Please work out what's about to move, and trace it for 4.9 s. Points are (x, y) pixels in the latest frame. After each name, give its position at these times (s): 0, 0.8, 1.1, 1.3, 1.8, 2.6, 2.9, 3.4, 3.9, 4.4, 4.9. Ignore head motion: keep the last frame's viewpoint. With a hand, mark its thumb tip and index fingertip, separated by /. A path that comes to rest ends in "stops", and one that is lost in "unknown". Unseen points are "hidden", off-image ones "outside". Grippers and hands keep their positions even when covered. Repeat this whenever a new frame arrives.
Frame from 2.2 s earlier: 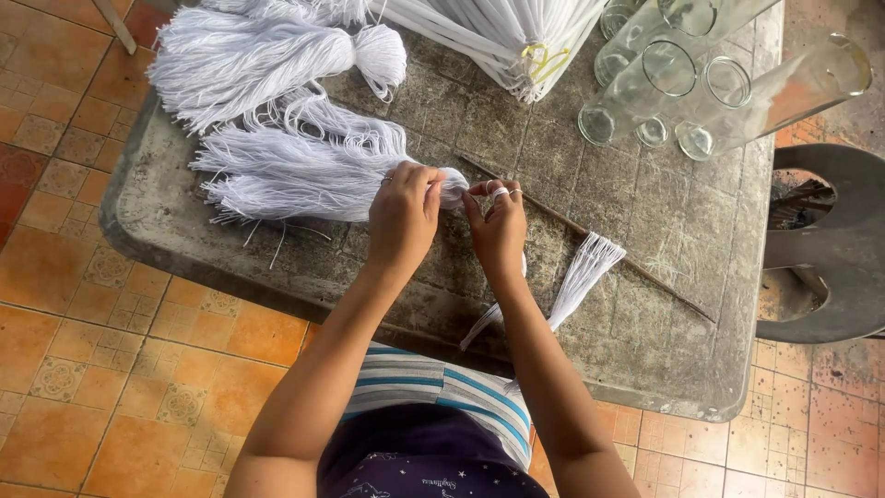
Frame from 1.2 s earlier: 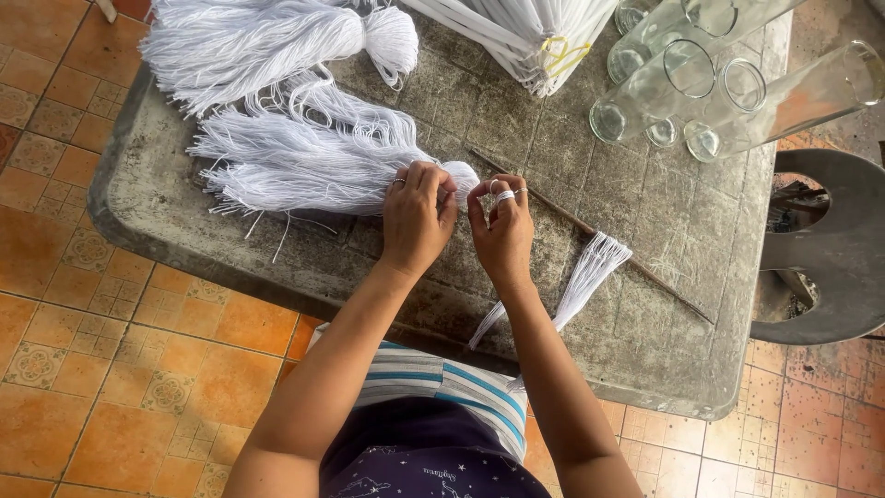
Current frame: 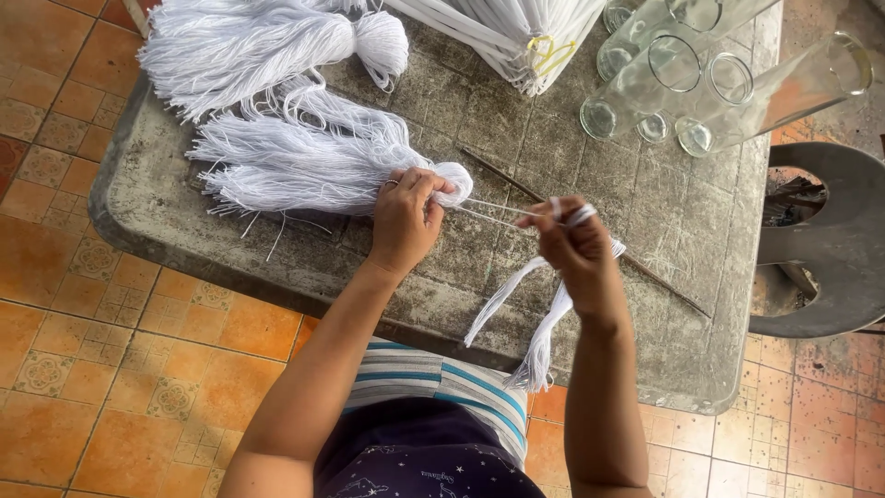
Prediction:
small bunch of looped white strings: (514, 279) (631, 288) (621, 301) (619, 294) (562, 280) (561, 279) (566, 280) (569, 282) (617, 297) (614, 275) (588, 284)
single white string: (495, 212) (555, 283) (518, 267) (490, 267) (474, 268) (506, 286) (507, 274) (510, 275) (550, 261) (514, 255) (546, 285)
left hand: (433, 202)/(446, 195) (527, 292)/(530, 311) (434, 256)/(424, 264) (431, 261)/(427, 261) (469, 257)/(464, 262) (507, 277)/(503, 270) (494, 278)/(494, 264) (509, 267)/(516, 250) (460, 276)/(469, 274) (486, 250)/(502, 245) (544, 278)/(568, 267)
right hand: (540, 224)/(532, 217) (639, 239)/(666, 247) (642, 249)/(661, 250) (534, 269)/(544, 257) (470, 278)/(474, 274) (496, 297)/(497, 311) (503, 291)/(498, 299) (500, 295)/(494, 297) (662, 251)/(655, 255) (708, 264)/(687, 263) (528, 308)/(536, 285)

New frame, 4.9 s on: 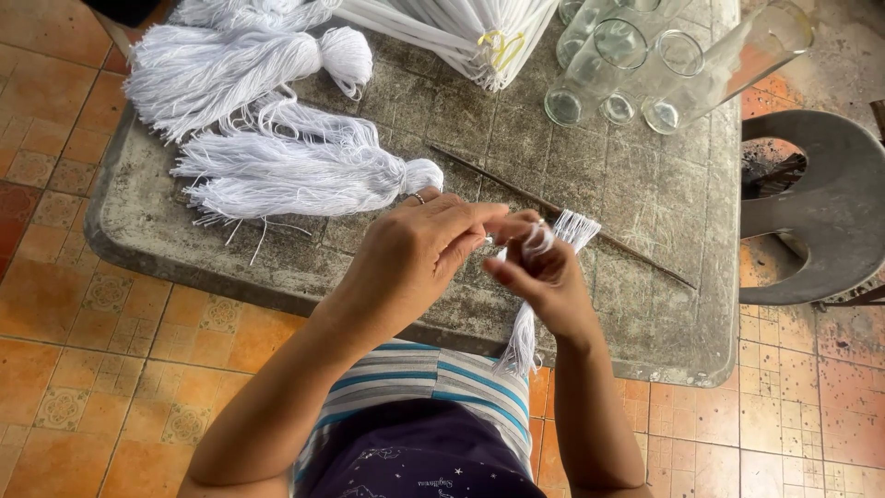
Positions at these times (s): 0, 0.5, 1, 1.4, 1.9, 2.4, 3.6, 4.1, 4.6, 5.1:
small bunch of looped white strings: (536, 242) (542, 280) (489, 311) (505, 306) (518, 282) (506, 286) (490, 288) (490, 287) (485, 289) (476, 288)
single white string: (491, 242) (452, 271) (423, 299) (460, 290) (528, 238) (523, 240) (500, 239) (487, 235) (489, 237) (493, 243)
left hand: (480, 230)/(499, 216) (488, 286)/(499, 258) (485, 284)/(465, 285) (509, 258)/(511, 249) (517, 254)/(521, 243) (506, 242)/(512, 237) (490, 230)/(484, 227) (487, 223)/(482, 203) (483, 224)/(479, 211) (485, 240)/(486, 222)
right hand: (482, 270)/(489, 249) (462, 275)/(464, 264) (497, 275)/(499, 272) (500, 252)/(509, 255) (521, 233)/(530, 231) (514, 247)/(520, 247) (526, 232)/(504, 240) (502, 239)/(495, 226) (513, 230)/(492, 226) (510, 232)/(502, 233)

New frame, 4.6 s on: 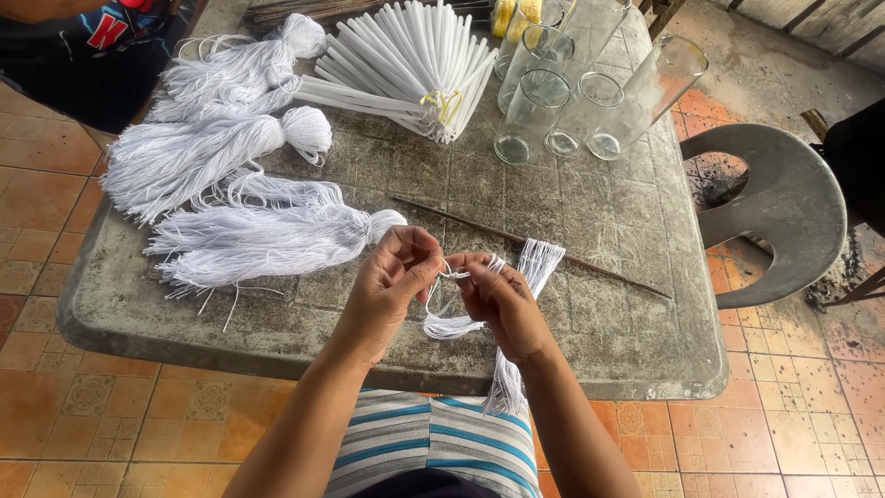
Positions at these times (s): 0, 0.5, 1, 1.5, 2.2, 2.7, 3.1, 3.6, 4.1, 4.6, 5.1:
small bunch of looped white strings: (454, 326) (446, 327) (445, 336) (451, 317) (448, 309) (436, 320) (433, 327) (429, 323) (468, 284) (494, 291) (486, 296)
single white string: (448, 274) (453, 279) (456, 291) (456, 282) hidden hidden hidden hidden hidden hidden hidden
single white string: hidden hidden hidden hidden hidden hidden hidden (400, 255) (437, 254) (479, 272) (437, 282)
left hand: (438, 262)/(433, 250) (442, 276)/(441, 259) (450, 269)/(446, 257) (443, 264)/(451, 247) (434, 350)/(433, 360) (386, 307)/(382, 314) (375, 251)/(371, 249) (400, 257)/(398, 251) (394, 256)/(393, 243) (459, 294)/(481, 306) (404, 296)/(402, 320)
right hand: (471, 264)/(453, 264) (471, 268)/(464, 270) (461, 279)/(473, 304) (473, 262)/(459, 275) (477, 238)/(436, 250) (452, 234)/(438, 245) (390, 252)/(402, 250) (399, 262)/(405, 261) (515, 261)/(513, 265) (500, 235)/(500, 229) (477, 279)/(490, 267)

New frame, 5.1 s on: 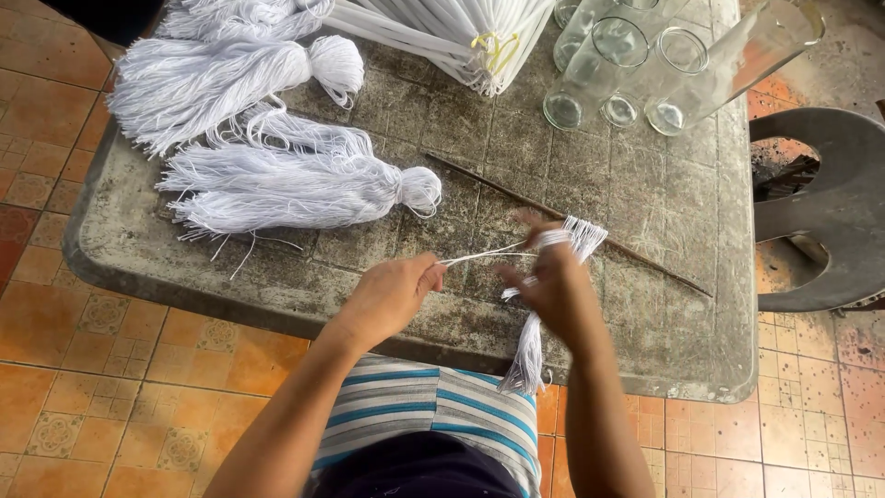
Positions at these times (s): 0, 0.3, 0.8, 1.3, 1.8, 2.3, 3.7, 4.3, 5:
small bunch of looped white strings: (532, 277) (475, 275) (491, 287) (503, 276) (495, 281) (497, 284) (519, 254) (508, 280) (477, 318)
single white string: (481, 255) (455, 281) (459, 267) (467, 281) (472, 279) (468, 282) (463, 255) (452, 270) (429, 292)
left hand: (445, 266)/(437, 290) (444, 271)/(436, 297) (464, 276)/(472, 281) (468, 290)/(469, 301) (469, 305)/(474, 318) (459, 279)/(450, 273) (438, 255)/(436, 258) (446, 248)/(454, 242) (467, 284)/(475, 277)
right hand: (525, 256)/(542, 245) (451, 296)/(449, 292) (444, 295)/(444, 297) (473, 274)/(460, 262) (473, 291)/(457, 282) (464, 291)/(457, 292) (473, 259)/(477, 255) (464, 268)/(463, 247) (491, 291)/(483, 286)

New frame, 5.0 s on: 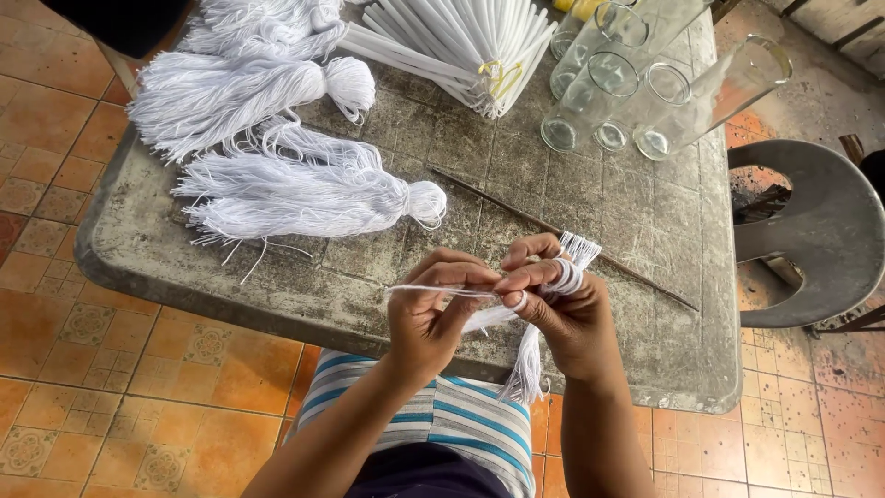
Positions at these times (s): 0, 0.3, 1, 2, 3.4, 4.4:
small bunch of looped white strings: (494, 315) (500, 322) (509, 319) (483, 328) (489, 326) (470, 326)
single white string: (449, 290) (450, 310) (510, 265) (494, 268) (508, 270) hidden
left hand: (486, 283)/(493, 277) (503, 283)/(509, 275) (498, 258)/(492, 261) (486, 254)/(482, 260) (501, 256)/(514, 251) (412, 223)/(415, 220)
right hand: (507, 290)/(500, 285) (499, 286)/(501, 278) (499, 272)/(504, 266) (519, 258)/(496, 271) (497, 284)/(494, 297) (434, 224)/(443, 220)

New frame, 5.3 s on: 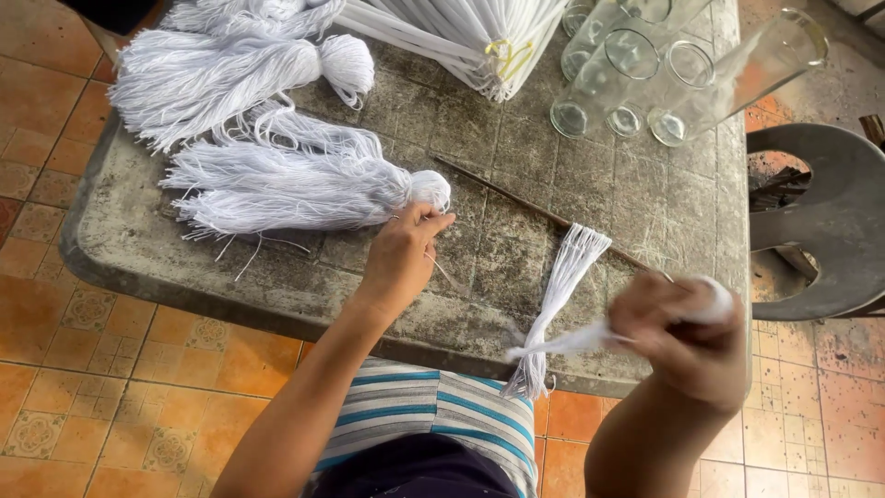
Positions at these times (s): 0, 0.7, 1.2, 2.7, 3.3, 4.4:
small bunch of looped white strings: (588, 336) (578, 329) (517, 278) (516, 288) (527, 281) (533, 260)
single white string: (463, 290) (502, 269) (489, 301) (477, 323) (491, 322) (480, 256)
left hand: (427, 246)/(450, 215) (443, 266)/(439, 290) (448, 229)/(430, 213) (483, 271)/(476, 274) (483, 269)/(477, 237) (450, 266)/(448, 256)
right hand: (638, 338)/(642, 334) (587, 256)/(601, 251) (475, 274)/(473, 279) (476, 290)/(476, 305) (475, 277)/(468, 280) (476, 261)/(475, 255)

